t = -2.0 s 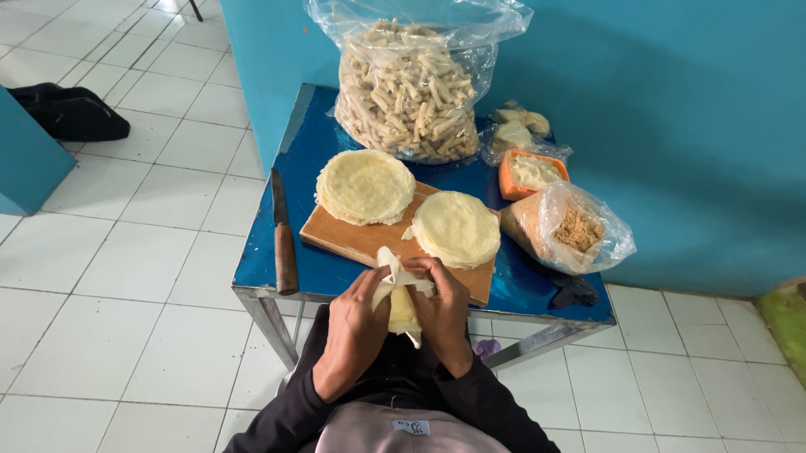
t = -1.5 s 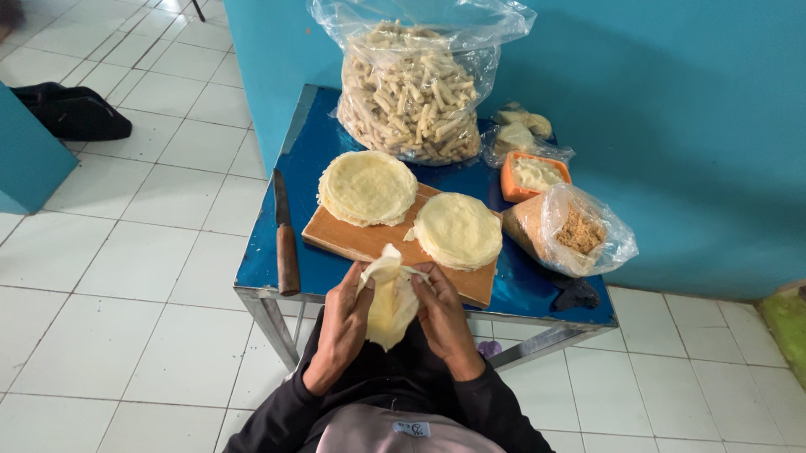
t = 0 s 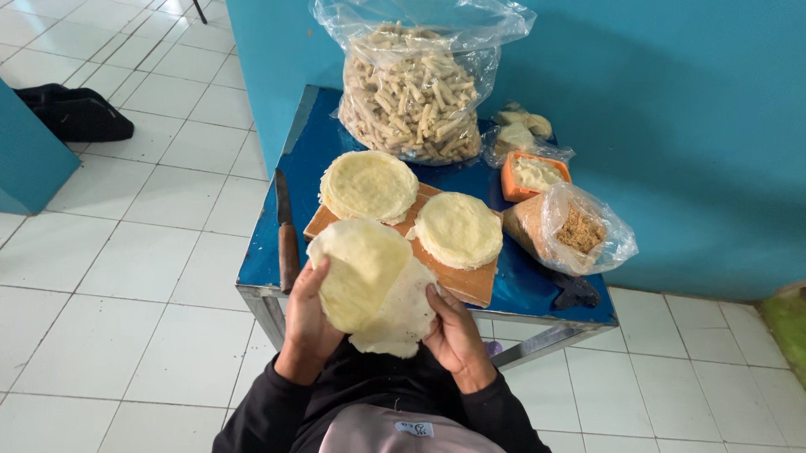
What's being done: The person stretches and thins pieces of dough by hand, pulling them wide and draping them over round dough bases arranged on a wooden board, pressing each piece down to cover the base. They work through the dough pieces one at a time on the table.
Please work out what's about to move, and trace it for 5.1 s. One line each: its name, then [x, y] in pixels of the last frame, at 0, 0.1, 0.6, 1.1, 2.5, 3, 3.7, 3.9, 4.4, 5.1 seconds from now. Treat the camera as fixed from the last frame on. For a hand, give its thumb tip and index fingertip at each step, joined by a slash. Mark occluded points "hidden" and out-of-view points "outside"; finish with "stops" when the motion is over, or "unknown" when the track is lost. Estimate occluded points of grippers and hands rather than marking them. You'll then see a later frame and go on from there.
thin bunch of round dough sheets: [358, 272] [350, 264] [337, 261] [347, 271] [390, 271] [398, 288] [373, 286] [360, 270] [325, 281] [327, 278]
thin round dough sheet: [401, 308] [404, 303] [535, 223] [458, 228] [461, 228] [461, 228] [461, 228] [461, 228] [461, 228] hidden
thin round dough sheet: hidden hidden hidden hidden hidden [414, 293] [404, 308] [415, 301] [453, 310] [457, 227]
left hand: [325, 258]/[346, 236] [314, 255]/[329, 226] [303, 258]/[325, 236] [322, 271]/[339, 249] [389, 278]/[393, 283] [375, 269]/[383, 272] [342, 258]/[348, 252] [314, 250]/[331, 234] [284, 229]/[295, 230] [294, 241]/[301, 243]
right hand: [433, 290]/[416, 278] [444, 290]/[423, 279] [550, 218]/[542, 208] [454, 256]/[444, 234] [414, 283]/[409, 286] [433, 268]/[423, 266] [436, 288]/[419, 277] [455, 292]/[437, 281] [498, 291]/[481, 282] [475, 229]/[467, 215]

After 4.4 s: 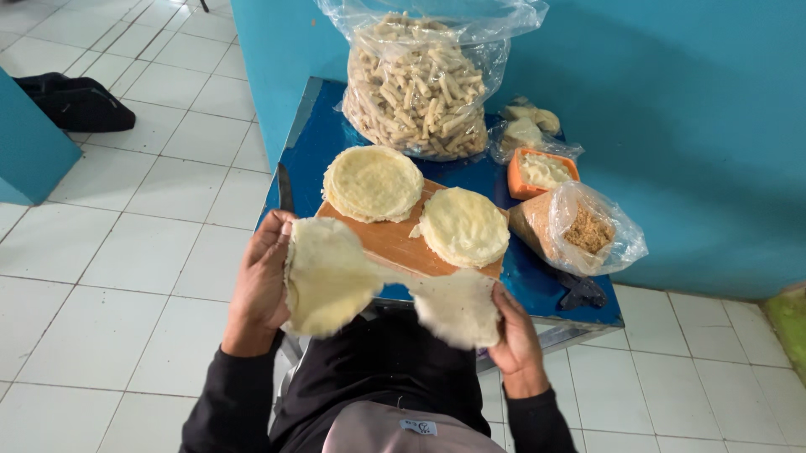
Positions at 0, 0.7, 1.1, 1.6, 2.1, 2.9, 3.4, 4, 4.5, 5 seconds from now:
thin bunch of round dough sheets: [327, 277] [330, 274] [368, 274] [391, 282] [396, 291] [413, 300] [410, 290] [409, 302] [403, 296] [342, 277]
thin round dough sheet: [456, 307] [461, 224] stops
thin round dough sheet: hidden hidden hidden hidden hidden hidden hidden hidden [413, 303] [443, 295]
left hand: [286, 224]/[297, 226] [297, 236]/[304, 239] [349, 257]/[354, 258] [400, 284]/[399, 283] [385, 281]/[394, 267] [419, 285]/[414, 274] [394, 271]/[392, 265] [427, 286]/[399, 278] [393, 265]/[388, 262] [287, 245]/[294, 250]
right hand: [501, 288]/[485, 279] [479, 225]/[471, 212] [450, 245]/[448, 226] [405, 286]/[415, 279] [428, 279]/[425, 276] [418, 287]/[420, 268] [419, 287]/[418, 268] [432, 272]/[426, 280] [439, 280]/[417, 272] [498, 289]/[486, 279]

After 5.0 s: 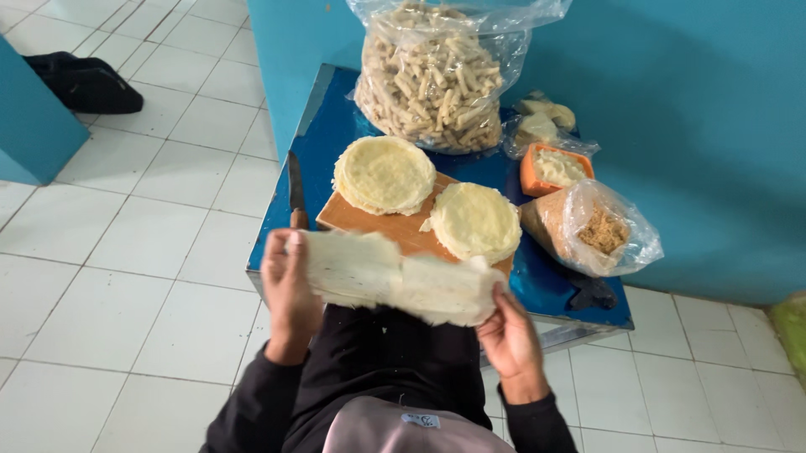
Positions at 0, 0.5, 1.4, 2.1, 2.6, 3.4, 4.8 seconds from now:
thin bunch of round dough sheets: [350, 268] [281, 254] [483, 227] stops
thin round dough sheet: [448, 289] [470, 216] hidden hidden hidden hidden hidden
thick bunch of round dough sheets: [384, 174] [384, 174] [384, 174] [384, 174] [385, 171] [392, 162] [375, 197]
left hand: [295, 234]/[302, 240] [250, 213]/[261, 218] [493, 190]/[509, 190] [456, 196]/[467, 168] [333, 172]/[333, 150] [381, 157]/[381, 151] [374, 217]/[367, 184]
right hand: [504, 286]/[493, 275] [490, 233]/[473, 219] [502, 225]/[484, 195] [496, 202]/[500, 202] [370, 206]/[368, 172] [410, 158]/[405, 167] [380, 229]/[386, 217]

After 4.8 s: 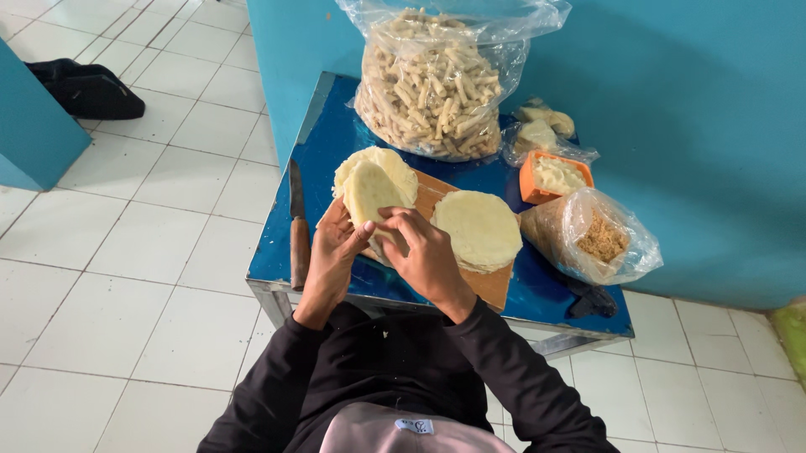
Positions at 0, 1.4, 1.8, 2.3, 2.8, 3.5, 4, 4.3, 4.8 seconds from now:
thick bunch of round dough sheets: [375, 205] [380, 214] [384, 215] [391, 215] [392, 215] [398, 216] [394, 216] [401, 209] [391, 212]
left hand: [374, 224]/[367, 191] [370, 222]/[362, 189] [383, 233]/[365, 198] [383, 222]/[372, 193] [377, 231]/[367, 197] [387, 229]/[375, 197] [390, 216]/[368, 197] [394, 223]/[381, 199] [376, 202]/[364, 193]
right hand: [380, 236]/[386, 224] [404, 223]/[398, 223] [390, 217]/[392, 219] [397, 225]/[392, 228] [394, 221]/[402, 213] [409, 217]/[409, 214] [420, 215]/[409, 209] [406, 207]/[409, 207] [432, 212]/[414, 207]

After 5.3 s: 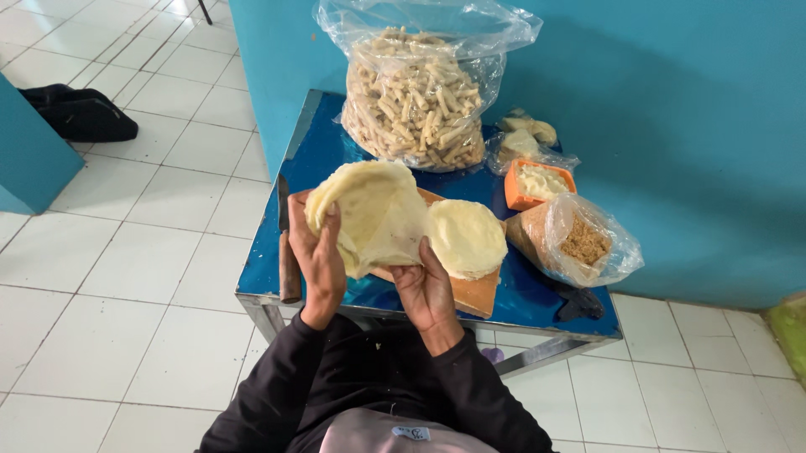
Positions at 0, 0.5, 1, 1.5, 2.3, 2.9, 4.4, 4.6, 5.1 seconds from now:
thick bunch of round dough sheets: [360, 216] [359, 218] [337, 214] [349, 237] [367, 232] [366, 233] [375, 232] [366, 235] [346, 232]
thin round dough sheet: [402, 237] [411, 243] [526, 264] [462, 232] [461, 234] [493, 204] [467, 236] stops
left hand: [331, 202]/[329, 196] [326, 204]/[323, 191] [293, 202]/[294, 191] [309, 236]/[325, 226] [342, 236]/[340, 210] [339, 234]/[336, 208] [359, 227]/[352, 214] [335, 222]/[329, 199] [303, 203]/[321, 196]
right hand: [429, 240]/[409, 226] [440, 248]/[424, 230] [561, 255]/[545, 240] [458, 254]/[451, 232] [435, 286]/[442, 229] [525, 188]/[504, 183] [386, 224]/[383, 206] [409, 215]/[398, 205] [439, 240]/[415, 232]

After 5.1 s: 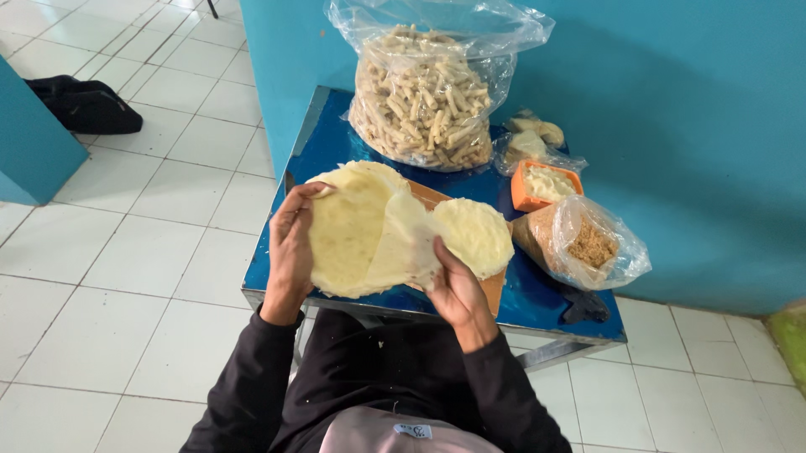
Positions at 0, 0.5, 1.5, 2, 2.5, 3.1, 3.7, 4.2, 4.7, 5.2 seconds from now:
thick bunch of round dough sheets: [351, 230] [349, 210] [389, 246] [386, 264] [404, 228] [390, 254] [389, 250] [381, 245] [357, 236] [334, 222]
thin round dough sheet: [409, 242] [540, 212] [470, 235] stops
thin round dough sheet: hidden hidden hidden hidden hidden hidden hidden [404, 250] [410, 256] [481, 278]
left hand: [309, 200]/[328, 193] [306, 207]/[310, 186] [380, 277]/[394, 260] [378, 255]/[365, 233] [383, 249]/[382, 232] [393, 260]/[362, 240] [375, 249]/[370, 239] [357, 244]/[350, 246] [322, 228]/[322, 234] [285, 219]/[294, 200]
right hand: [443, 239]/[420, 231] [575, 202]/[558, 191] [395, 248]/[401, 243] [408, 260]/[409, 261] [412, 239]/[407, 241] [398, 245]/[405, 241] [403, 239]/[406, 241] [418, 243]/[413, 240] [436, 246]/[423, 231] [518, 269]/[501, 253]

